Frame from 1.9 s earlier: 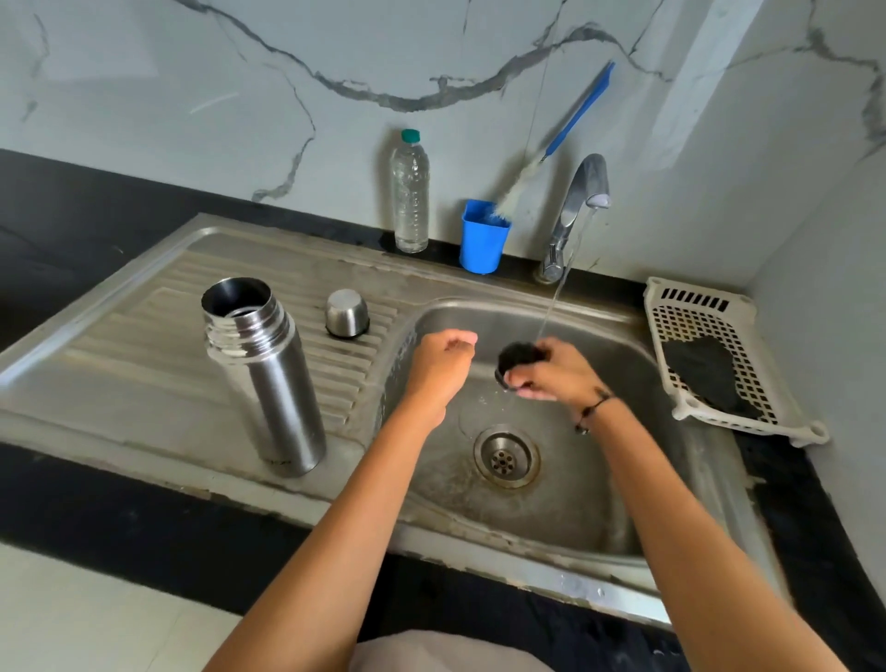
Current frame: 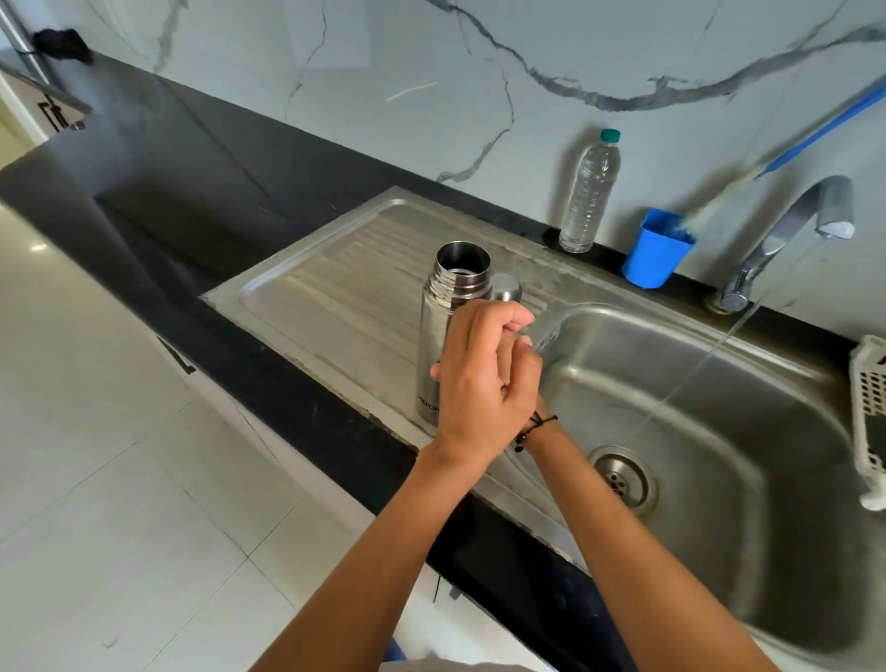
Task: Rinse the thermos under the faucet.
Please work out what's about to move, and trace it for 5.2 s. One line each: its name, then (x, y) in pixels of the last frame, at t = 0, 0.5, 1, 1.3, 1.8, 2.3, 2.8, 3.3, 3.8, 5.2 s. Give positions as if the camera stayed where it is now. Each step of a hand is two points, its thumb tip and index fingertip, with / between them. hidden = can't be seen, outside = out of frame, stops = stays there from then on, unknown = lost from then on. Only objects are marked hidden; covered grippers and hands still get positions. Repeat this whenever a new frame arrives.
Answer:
stainless steel thermos: hidden (716, 382) (725, 367) (715, 370) (701, 364) (707, 377) (705, 377) (705, 373) (706, 361) (710, 378)
left hand: (518, 332)/(522, 314) (686, 371)/(683, 351) (822, 333)/(770, 293) (816, 310)/(784, 306) (815, 298)/(802, 302) (821, 325)/(814, 318) (809, 322)/(778, 313) (823, 304)/(812, 309) (818, 309)/(801, 300) (817, 323)/(789, 310)

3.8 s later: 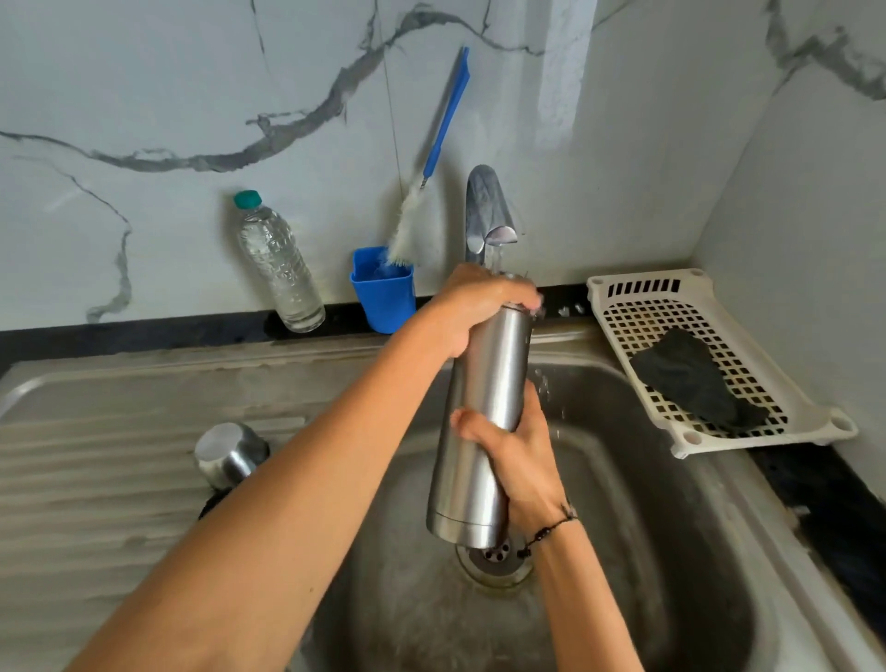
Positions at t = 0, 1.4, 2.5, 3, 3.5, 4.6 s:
stainless steel thermos: (485, 413) (499, 425) (495, 431) (514, 383) (517, 365) (508, 382)
left hand: (542, 306)/(525, 301) (549, 317)/(522, 313) (543, 292)/(544, 306) (535, 397)/(517, 338) (531, 385)/(508, 325) (524, 338)/(495, 293)
right hand: (452, 424)/(481, 377) (452, 422)/(503, 383) (481, 442)/(451, 421) (546, 336)/(489, 347) (538, 321)/(483, 338) (540, 350)/(491, 360)

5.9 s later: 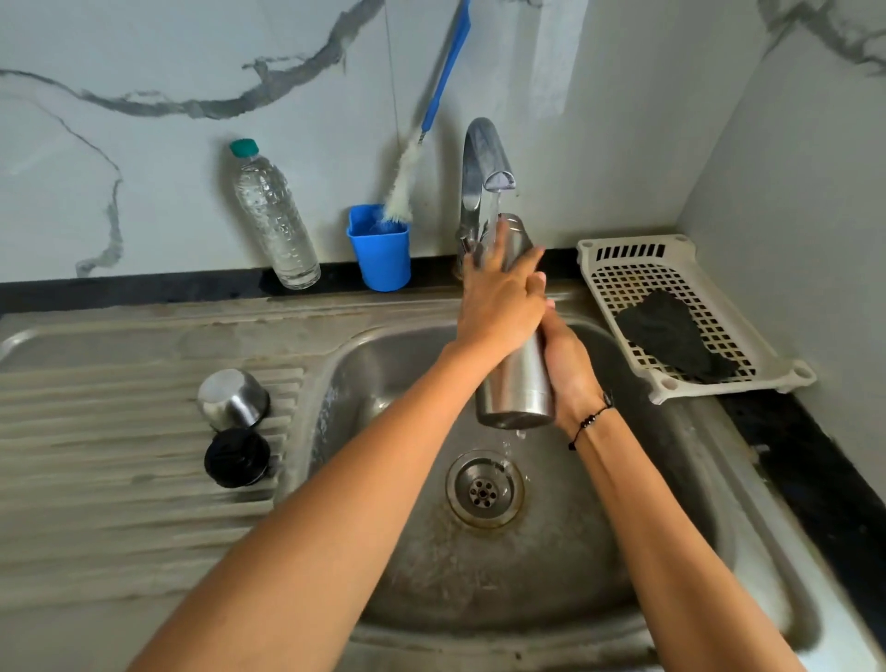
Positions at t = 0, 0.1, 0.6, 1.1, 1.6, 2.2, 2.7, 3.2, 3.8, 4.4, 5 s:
stainless steel thermos: (511, 328) (506, 338) (506, 338) (498, 332) (492, 307) (499, 342) (492, 318) (499, 323) (492, 341) (495, 315) (498, 308)
left hand: (541, 269)/(538, 232) (530, 253)/(507, 209) (519, 260)/(495, 223) (511, 259)/(481, 216) (549, 386)/(533, 329) (491, 246)/(480, 217) (541, 349)/(510, 304) (539, 271)/(512, 227) (516, 271)/(494, 228) (542, 360)/(513, 316) (548, 365)/(529, 318)
right hand: (534, 299)/(501, 311) (537, 306)/(507, 307) (535, 289)/(487, 312) (516, 283)/(476, 311) (524, 277)/(483, 310) (531, 294)/(473, 321) (522, 280)/(481, 304) (526, 284)/(498, 305) (525, 311)/(508, 288) (526, 279)/(484, 309) (527, 278)/(487, 300)

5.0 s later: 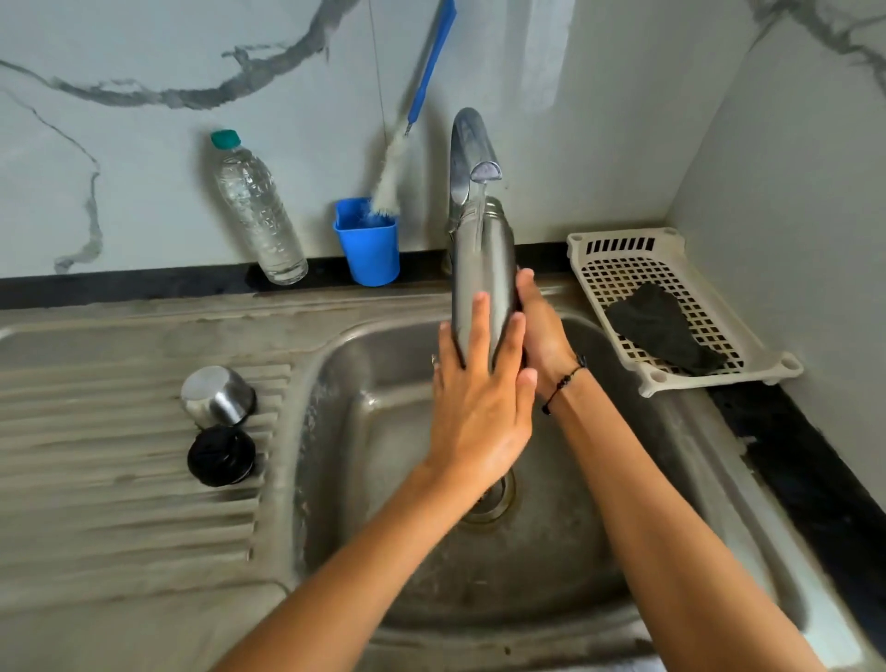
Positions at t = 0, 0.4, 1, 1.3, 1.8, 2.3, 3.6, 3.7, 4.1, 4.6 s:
stainless steel thermos: (486, 302) (498, 303) (478, 364) (480, 375) (485, 336) (487, 330) (501, 338) (499, 337) (502, 349) (493, 347)
left hand: (536, 359)/(517, 311) (548, 309)/(516, 235) (468, 305)/(482, 311) (515, 374)/(484, 316) (496, 294)/(499, 294) (484, 246)/(493, 258) (520, 233)/(493, 255) (510, 234)/(480, 249) (509, 234)/(498, 260) (538, 210)/(508, 229)
right hand: (516, 271)/(475, 294) (530, 284)/(520, 253) (492, 294)/(475, 312) (494, 303)/(460, 329) (503, 343)/(470, 342) (467, 370)/(507, 309) (457, 351)/(504, 309) (454, 347)/(502, 310) (462, 355)/(508, 312) (458, 368)/(507, 323)

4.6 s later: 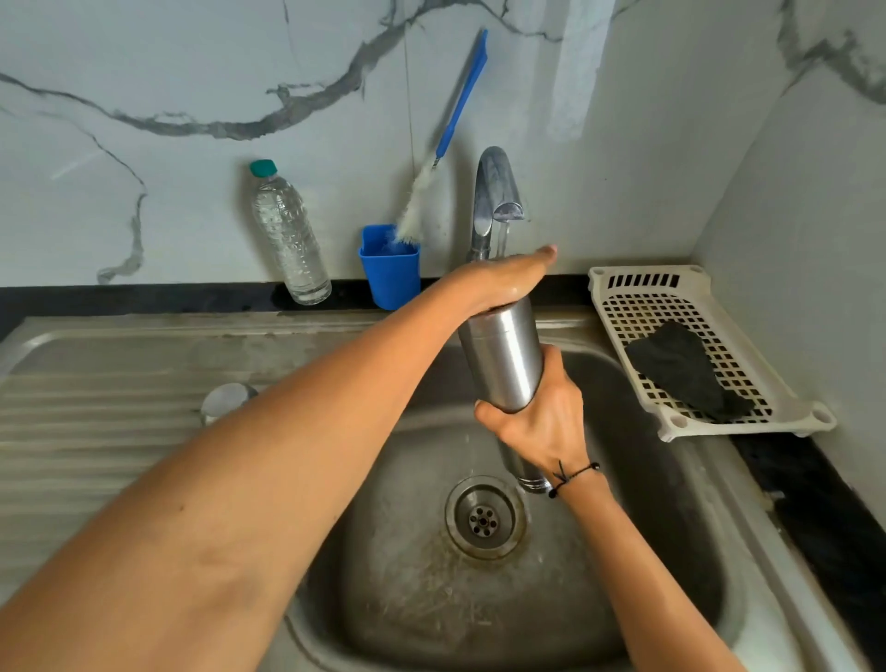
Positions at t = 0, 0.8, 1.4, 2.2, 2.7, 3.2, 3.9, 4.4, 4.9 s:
stainless steel thermos: (508, 381) (518, 386) (522, 382) (518, 376) (518, 379) (530, 363) (512, 381) (462, 366) (468, 442)
left hand: (559, 248)/(529, 263) (524, 280)/(507, 292) (548, 269)/(515, 281) (544, 266)/(537, 310) (531, 258)/(518, 281) (492, 293)/(475, 279) (539, 262)/(516, 325) (461, 390)/(480, 410) (485, 423)/(476, 413)
right hand: (472, 400)/(523, 357) (473, 385)/(523, 356) (481, 382)/(531, 348) (485, 397)/(532, 348) (483, 389)/(531, 347) (492, 365)/(545, 326) (482, 403)/(529, 347) (462, 406)/(485, 321) (480, 351)/(485, 335)

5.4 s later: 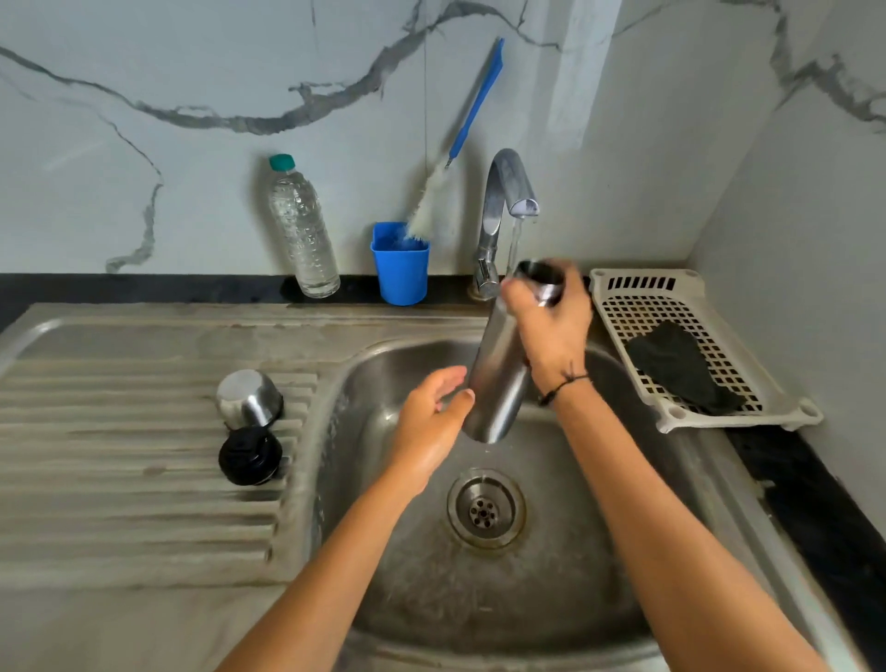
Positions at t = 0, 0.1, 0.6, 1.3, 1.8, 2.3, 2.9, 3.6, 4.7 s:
stainless steel thermos: (509, 355) (495, 416) (497, 373) (500, 363) (489, 366) (499, 328) (500, 346) (498, 399) (518, 372)
left hand: (468, 392)/(466, 367) (466, 384)/(469, 359) (463, 372)/(467, 353) (459, 379)/(465, 365) (447, 387)/(456, 377) (444, 385)/(453, 375) (450, 385)/(460, 378) (434, 401)/(428, 406) (514, 304)/(491, 288)
right hand: (500, 282)/(519, 270) (477, 325)/(491, 318) (475, 274)/(491, 274) (490, 268)/(509, 269) (468, 293)/(489, 283) (490, 259)/(514, 246) (496, 289)/(519, 274) (560, 327)/(576, 333) (574, 413)/(543, 403)

